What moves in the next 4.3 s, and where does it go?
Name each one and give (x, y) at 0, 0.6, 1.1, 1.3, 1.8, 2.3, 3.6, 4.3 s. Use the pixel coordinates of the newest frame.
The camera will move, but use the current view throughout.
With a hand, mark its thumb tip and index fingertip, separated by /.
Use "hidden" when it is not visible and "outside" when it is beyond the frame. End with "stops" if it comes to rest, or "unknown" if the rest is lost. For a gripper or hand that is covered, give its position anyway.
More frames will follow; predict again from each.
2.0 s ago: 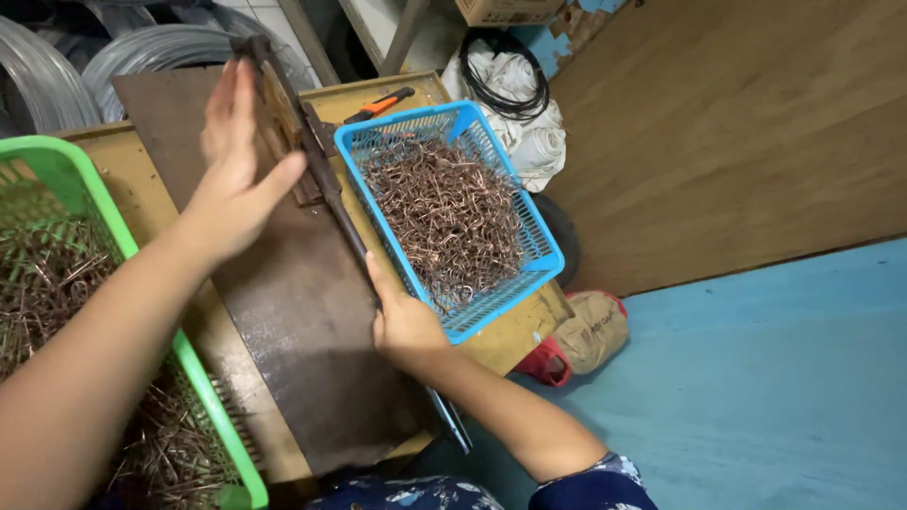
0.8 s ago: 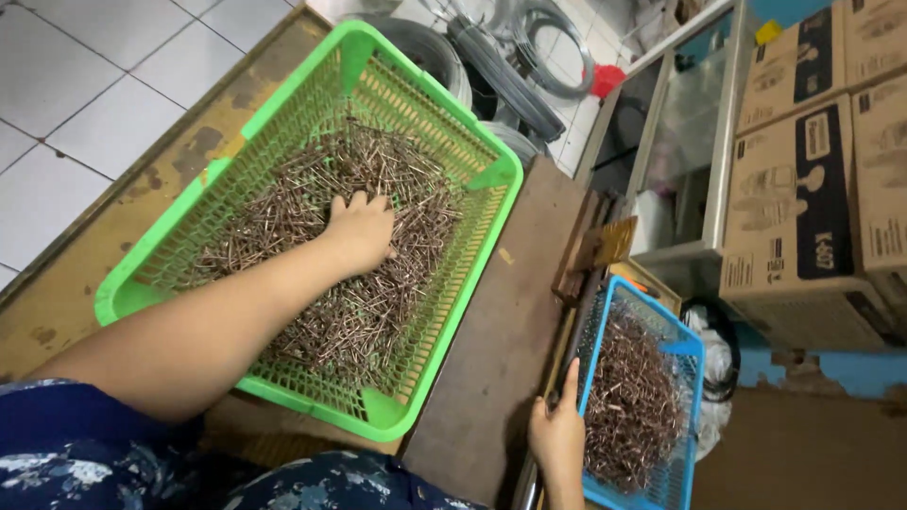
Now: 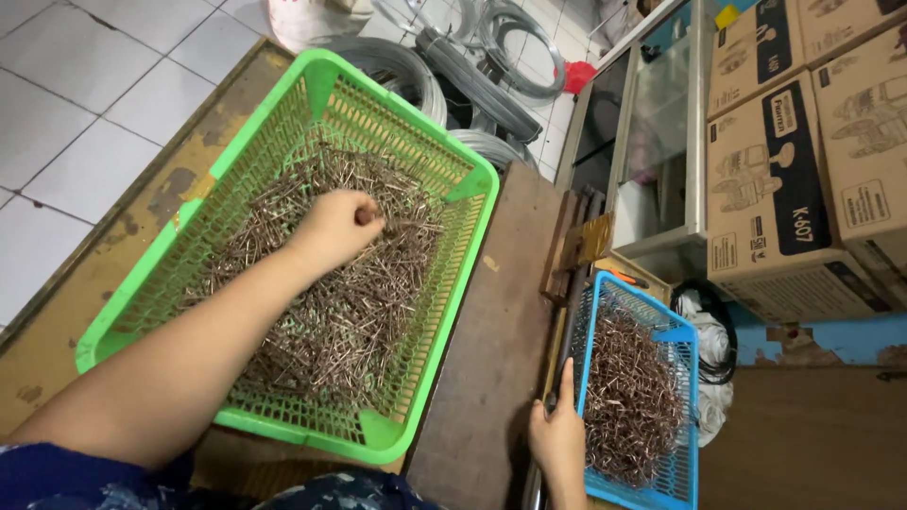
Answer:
long metal press lever: (561, 361) (561, 363) (562, 364) (561, 363) (561, 358) (607, 352) (622, 356) (598, 363)
small copper wire piece: hidden (388, 202) (387, 211) (371, 216) (417, 257) (521, 242) (534, 252) (550, 258)
left hand: (381, 224)/(380, 222) (391, 203)/(397, 200) (390, 207)/(401, 210) (377, 205)/(385, 215) (402, 251)/(404, 244) (511, 237)/(507, 225) (529, 245)/(528, 242) (546, 252)/(541, 246)
right hand: (541, 405)/(574, 359) (539, 406)/(574, 359) (539, 408)/(573, 360) (540, 406)/(573, 359) (532, 404)/(568, 358) (590, 400)/(611, 347) (604, 408)/(621, 350) (578, 414)/(599, 361)

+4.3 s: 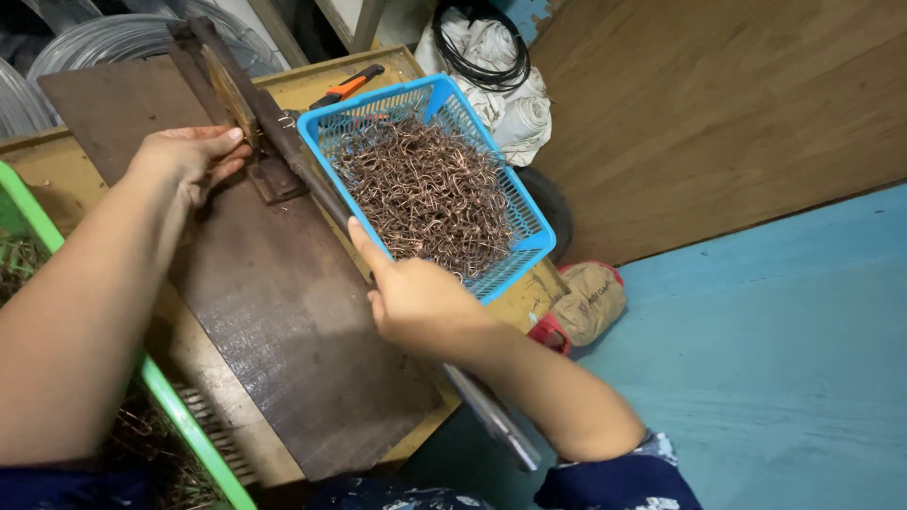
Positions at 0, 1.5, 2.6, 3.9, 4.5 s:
long metal press lever: (350, 229) (341, 244) (345, 241) (347, 170) (341, 247)
small copper wire piece: (255, 133) hidden hidden (257, 174) (213, 219)
left hand: (242, 132)/(232, 130) (416, 246)/(415, 198) (422, 241)/(418, 195) (241, 183)/(239, 181) (196, 230)/(186, 243)
right hand: (373, 297)/(353, 222) (355, 305)/(369, 289) (365, 291)/(379, 286) (397, 245)/(350, 154) (361, 308)/(347, 240)

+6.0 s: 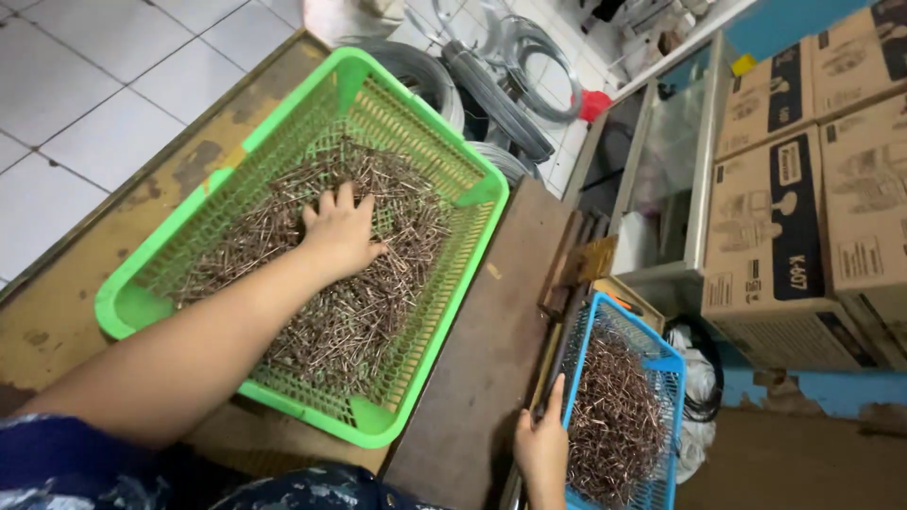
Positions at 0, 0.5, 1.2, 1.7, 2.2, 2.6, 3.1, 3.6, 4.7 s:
long metal press lever: (550, 377) (552, 378) (553, 380) (553, 382) (555, 381) (557, 384) (575, 389) (625, 376) (592, 386)
small copper wire piece: hidden hidden (388, 233) (397, 205) (397, 227) (401, 267) (478, 275) (531, 266) (547, 281)
left hand: (389, 248)/(370, 198) (376, 265)/(366, 239) (356, 238)/(372, 235) (397, 215)/(403, 202) (391, 249)/(418, 219) (400, 262)/(405, 260) (452, 272)/(464, 270) (514, 267)/(521, 259) (535, 281)/(543, 275)
right hand: (527, 414)/(565, 376) (528, 416)/(567, 377) (527, 418)/(567, 378) (528, 421)/(567, 380) (529, 423)/(566, 383) (530, 428)/(568, 386) (545, 426)/(580, 384) (602, 420)/(627, 373) (567, 430)/(593, 387)

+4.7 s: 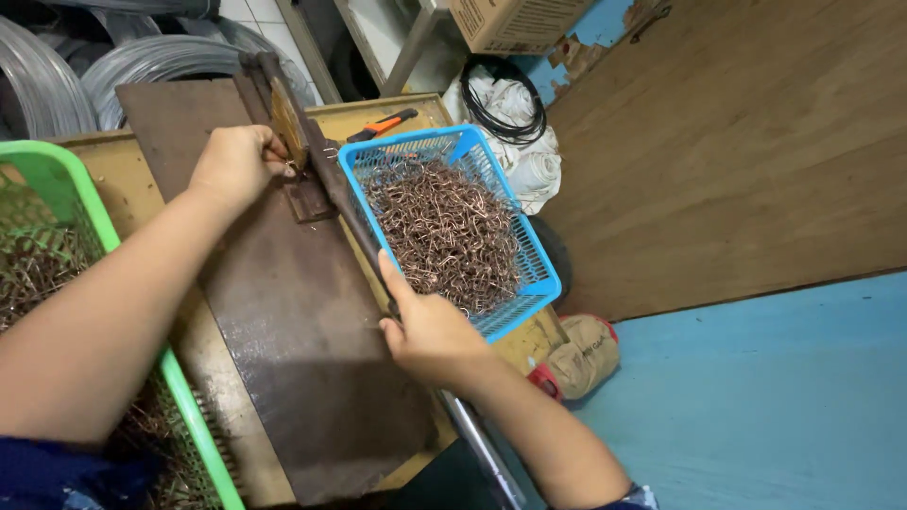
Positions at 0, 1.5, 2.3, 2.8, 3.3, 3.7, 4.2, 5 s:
long metal press lever: (377, 264) (371, 264) (368, 266) (368, 266) (366, 267) (371, 272) (369, 275) (390, 222)
small copper wire piece: (300, 162) (314, 159) hidden hidden hidden hidden (292, 162) (277, 229)
left hand: (287, 175)/(287, 161) (440, 269)/(442, 234) (438, 275)/(448, 228) (437, 274)/(446, 227) (436, 274)/(443, 227) (310, 186)/(304, 168) (274, 158)/(274, 157) (255, 243)/(254, 244)
right hand: (386, 329)/(383, 259) (380, 327)/(395, 311) (379, 318)/(394, 315) (386, 322)/(396, 323) (374, 317)/(388, 310) (373, 323)/(382, 263) (376, 330)/(380, 264) (404, 294)/(393, 206)

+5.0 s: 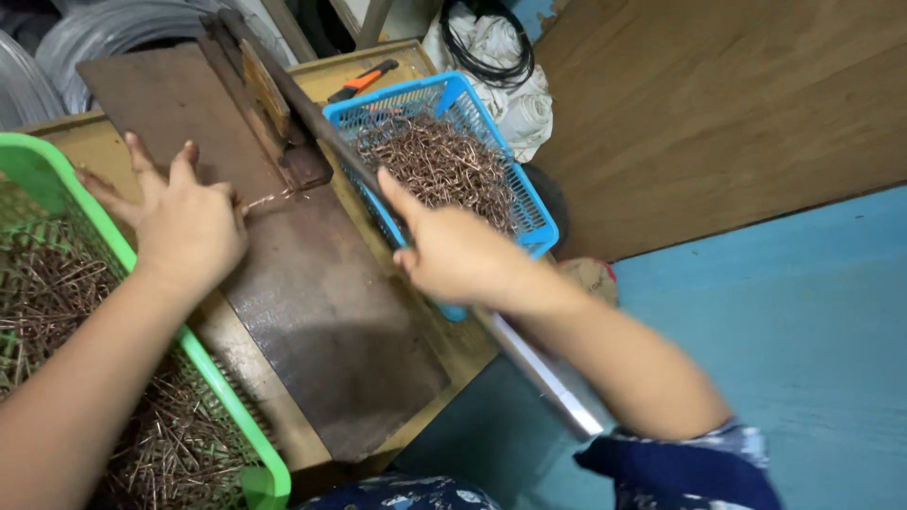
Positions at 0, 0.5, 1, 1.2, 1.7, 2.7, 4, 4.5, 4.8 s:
long metal press lever: (377, 184) (370, 235) (367, 233) (368, 234) (372, 225) stops
small copper wire piece: (264, 201) (313, 170) hidden hidden hidden hidden hidden hidden hidden
left hand: (243, 217)/(243, 218) (291, 176)/(288, 178) (276, 228)/(236, 164) (242, 324)/(182, 253) (126, 353)/outside (81, 395)/(84, 359) (120, 345)/(113, 347) outside (45, 336)/(72, 309)
right hand: (398, 256)/(378, 167) (382, 283)/(379, 225) (380, 285)/(377, 227) (382, 285)/(379, 226) (384, 272)/(379, 211) stops

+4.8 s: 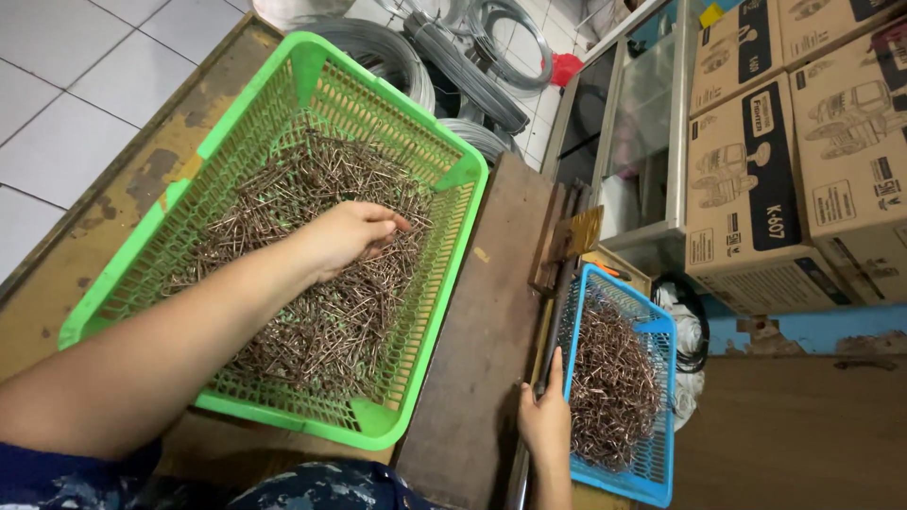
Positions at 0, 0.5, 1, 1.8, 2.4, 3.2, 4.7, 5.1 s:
long metal press lever: (550, 351) (552, 351) (551, 349) (594, 343) (633, 335) (632, 335) (544, 355) (542, 343)
small copper wire piece: hidden hidden hidden (512, 236) (539, 241) (541, 247) (563, 255) hidden
left hand: (392, 230)/(409, 232) (403, 236)/(395, 264) (391, 270)/(396, 224) (486, 228)/(481, 234) (513, 225)/(507, 230) (512, 233)/(512, 238) (591, 377)/(609, 353) (589, 381)/(602, 358)
right hand: (527, 388)/(564, 347) (527, 388)/(563, 349) (528, 385)/(563, 347) (574, 386)/(600, 336) (616, 387)/(636, 336) (622, 386)/(636, 329) (519, 400)/(550, 371) (520, 398)/(539, 381)

